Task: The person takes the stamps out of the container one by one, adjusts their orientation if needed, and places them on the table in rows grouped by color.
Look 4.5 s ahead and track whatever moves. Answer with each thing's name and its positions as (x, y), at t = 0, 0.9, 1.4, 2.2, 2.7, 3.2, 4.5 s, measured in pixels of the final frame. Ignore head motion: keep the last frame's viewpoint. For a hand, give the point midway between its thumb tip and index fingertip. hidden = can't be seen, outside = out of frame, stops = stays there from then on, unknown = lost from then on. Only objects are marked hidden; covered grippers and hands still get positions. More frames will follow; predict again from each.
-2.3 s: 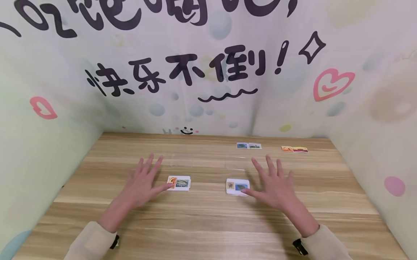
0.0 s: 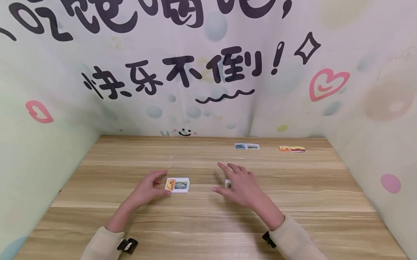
right hand: (216, 175) (210, 174) (207, 174) (198, 177) (192, 179) (190, 181) (188, 182)

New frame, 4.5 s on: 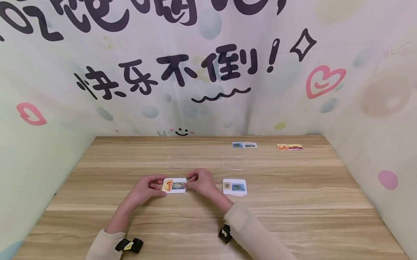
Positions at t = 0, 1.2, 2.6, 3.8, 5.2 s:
gray-green postage stamp: (179, 186) (180, 185) (180, 185) (182, 182) (191, 172)
right hand: (185, 183) (186, 184) (186, 184) (187, 179) (197, 169)

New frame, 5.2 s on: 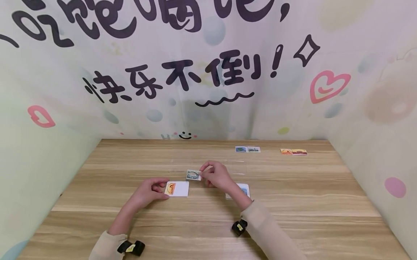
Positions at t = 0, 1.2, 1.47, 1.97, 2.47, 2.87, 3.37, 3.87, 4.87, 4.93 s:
gray-green postage stamp: (194, 175) (198, 169) (199, 168) (202, 165) (205, 162) (208, 160) (210, 158) (211, 156) (217, 152) (216, 151)
right hand: (199, 172) (204, 167) (205, 165) (208, 163) (211, 160) (213, 158) (216, 156) (217, 155) (222, 150) (222, 149)

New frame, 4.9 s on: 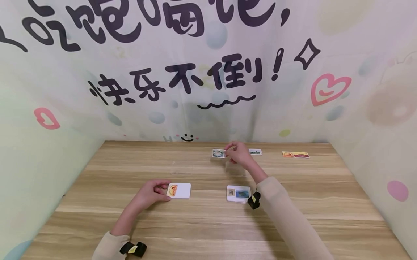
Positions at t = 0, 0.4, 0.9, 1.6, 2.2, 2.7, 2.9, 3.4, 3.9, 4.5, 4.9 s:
gray-green postage stamp: (218, 153) (222, 152) (225, 150) (228, 149) (230, 149) stops
right hand: (224, 151) (227, 149) (229, 148) (233, 147) (235, 147) stops

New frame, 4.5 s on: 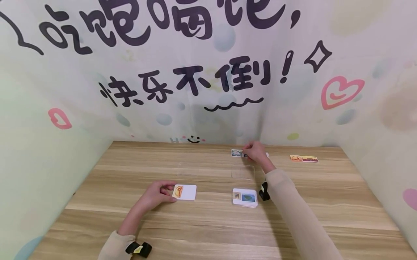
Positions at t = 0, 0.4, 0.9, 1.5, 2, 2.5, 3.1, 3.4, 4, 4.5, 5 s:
right hand: (242, 151) (243, 151) (243, 152) (242, 152) (242, 152) (242, 151) (242, 150) (242, 150) (240, 150) (236, 151) (231, 154)

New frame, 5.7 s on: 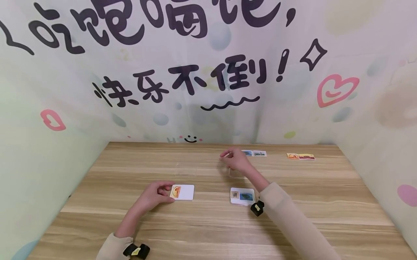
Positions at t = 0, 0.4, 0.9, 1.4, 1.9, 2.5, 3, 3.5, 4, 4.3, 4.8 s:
right hand: (220, 158) (215, 161) (210, 164) (203, 167) (197, 172) (191, 176) (187, 180) (183, 184) (180, 187) (179, 188) (177, 190)

